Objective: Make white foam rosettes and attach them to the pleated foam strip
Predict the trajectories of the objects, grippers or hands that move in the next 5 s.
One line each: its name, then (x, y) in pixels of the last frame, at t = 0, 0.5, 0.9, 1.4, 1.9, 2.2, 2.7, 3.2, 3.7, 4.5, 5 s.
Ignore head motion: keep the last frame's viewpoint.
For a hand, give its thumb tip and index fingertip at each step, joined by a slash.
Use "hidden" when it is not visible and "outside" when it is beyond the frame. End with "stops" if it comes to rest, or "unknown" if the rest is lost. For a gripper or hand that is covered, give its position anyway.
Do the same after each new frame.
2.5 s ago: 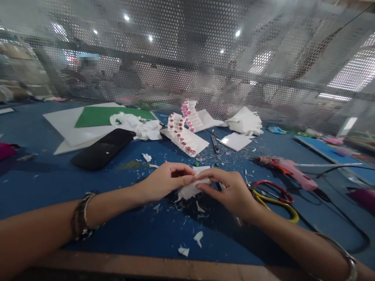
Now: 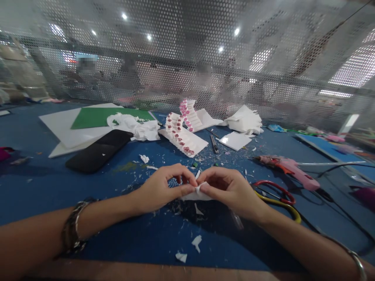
small white foam piece: (198, 192) (198, 195) (198, 197) (196, 193) (200, 192) (200, 193) (197, 188) (199, 190) (197, 195) (195, 200) (195, 201)
left hand: (194, 189)/(194, 190) (194, 190)/(195, 193) (196, 192)/(192, 184) (195, 185)/(194, 188) (196, 186)/(197, 185) (194, 187)/(196, 187) (193, 182)/(197, 180) (195, 186)/(199, 183) (194, 186)/(198, 187) stops
right hand: (200, 189)/(198, 188) (198, 191)/(198, 194) (196, 193)/(198, 197) (197, 188)/(198, 192) (197, 185)/(199, 191) (197, 185)/(198, 192) (195, 180)/(196, 185) (196, 182)/(201, 187) (198, 186)/(203, 192) (196, 194)/(194, 187) (198, 192)/(194, 191)

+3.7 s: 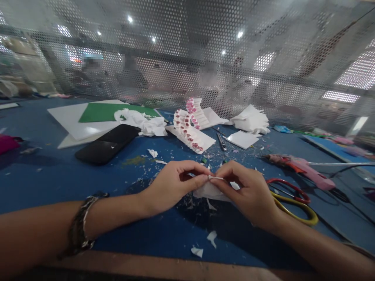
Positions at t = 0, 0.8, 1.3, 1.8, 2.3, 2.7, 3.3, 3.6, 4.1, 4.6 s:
small white foam piece: (212, 189) (210, 194) (210, 195) (208, 194) (210, 194) (213, 190) (213, 190) (212, 190) (213, 191) (214, 197)
right hand: (212, 179)/(218, 187) (211, 187)/(209, 180) (213, 186)/(208, 184) (215, 183)/(213, 187) (216, 181)/(215, 184) (216, 180)/(217, 183) (215, 179)/(216, 182) (215, 181)/(217, 183) (214, 181)/(216, 182) (216, 183)/(217, 186)

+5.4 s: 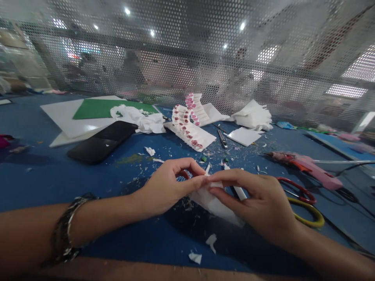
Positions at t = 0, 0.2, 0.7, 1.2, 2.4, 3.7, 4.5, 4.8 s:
left hand: (208, 179)/(204, 184) (209, 181)/(205, 185) (210, 185)/(208, 190) (210, 185)/(212, 189) (204, 181)/(212, 185) (210, 185)/(211, 185) (204, 186)/(209, 187) (204, 186)/(211, 187)
right hand: (213, 188)/(208, 185) (215, 192)/(209, 191) (217, 187)/(214, 190) (217, 185)/(215, 189) (217, 186)/(222, 189) (215, 184)/(217, 185) (211, 185)/(216, 190) (211, 181)/(215, 195)

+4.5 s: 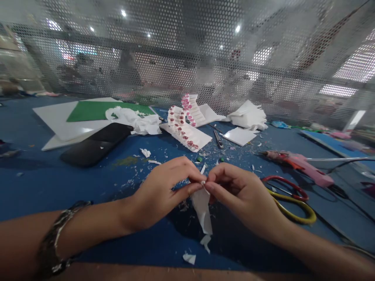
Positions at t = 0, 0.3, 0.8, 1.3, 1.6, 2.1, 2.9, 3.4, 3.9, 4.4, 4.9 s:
small white foam piece: (202, 206) (203, 206) (203, 203) (206, 203) (208, 203) (207, 205) (205, 201) (205, 199) (204, 198) (204, 199) (204, 203)
left hand: (199, 186)/(203, 188) (198, 187)/(204, 188) (198, 185)/(201, 187) (200, 184)/(201, 184) (202, 183)/(200, 184) (206, 183)/(199, 185) (206, 182)/(199, 184) (207, 186)/(201, 186) (205, 185)/(201, 185) (208, 186)/(201, 188) (206, 192)/(200, 192)
right hand: (205, 186)/(210, 190) (204, 181)/(209, 195) (210, 183)/(213, 185) (207, 188)/(206, 187) (210, 186)/(205, 192) (209, 191)/(207, 189) (207, 192)/(205, 188) (213, 188)/(207, 190) (209, 191)/(206, 189) stops

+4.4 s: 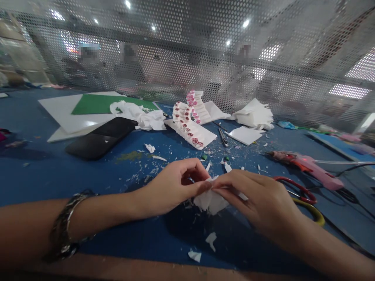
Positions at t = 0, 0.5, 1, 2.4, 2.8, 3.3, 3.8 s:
small white foam piece: (210, 197) (210, 202) (212, 206) (214, 195) (211, 196) (212, 191) (213, 191)
left hand: (215, 184)/(207, 186) (212, 190)/(206, 190) (210, 196)/(206, 195) (214, 184)/(213, 185) (212, 179)/(212, 180) (211, 175)/(212, 178) (211, 187)/(214, 182)
right hand: (219, 189)/(214, 193) (217, 190)/(214, 194) (216, 194)/(215, 197) (219, 184)/(222, 187) (218, 180)/(221, 185) (216, 185)/(218, 189) (215, 184)/(214, 188)

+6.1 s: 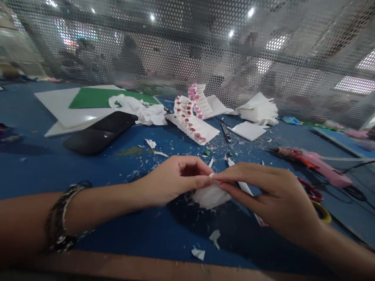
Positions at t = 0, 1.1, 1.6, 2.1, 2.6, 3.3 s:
right hand: (223, 185)/(214, 183) (220, 185)/(215, 186) (223, 186)/(212, 183) (226, 187)/(218, 188) (219, 182)/(223, 189) (221, 182)/(225, 186)

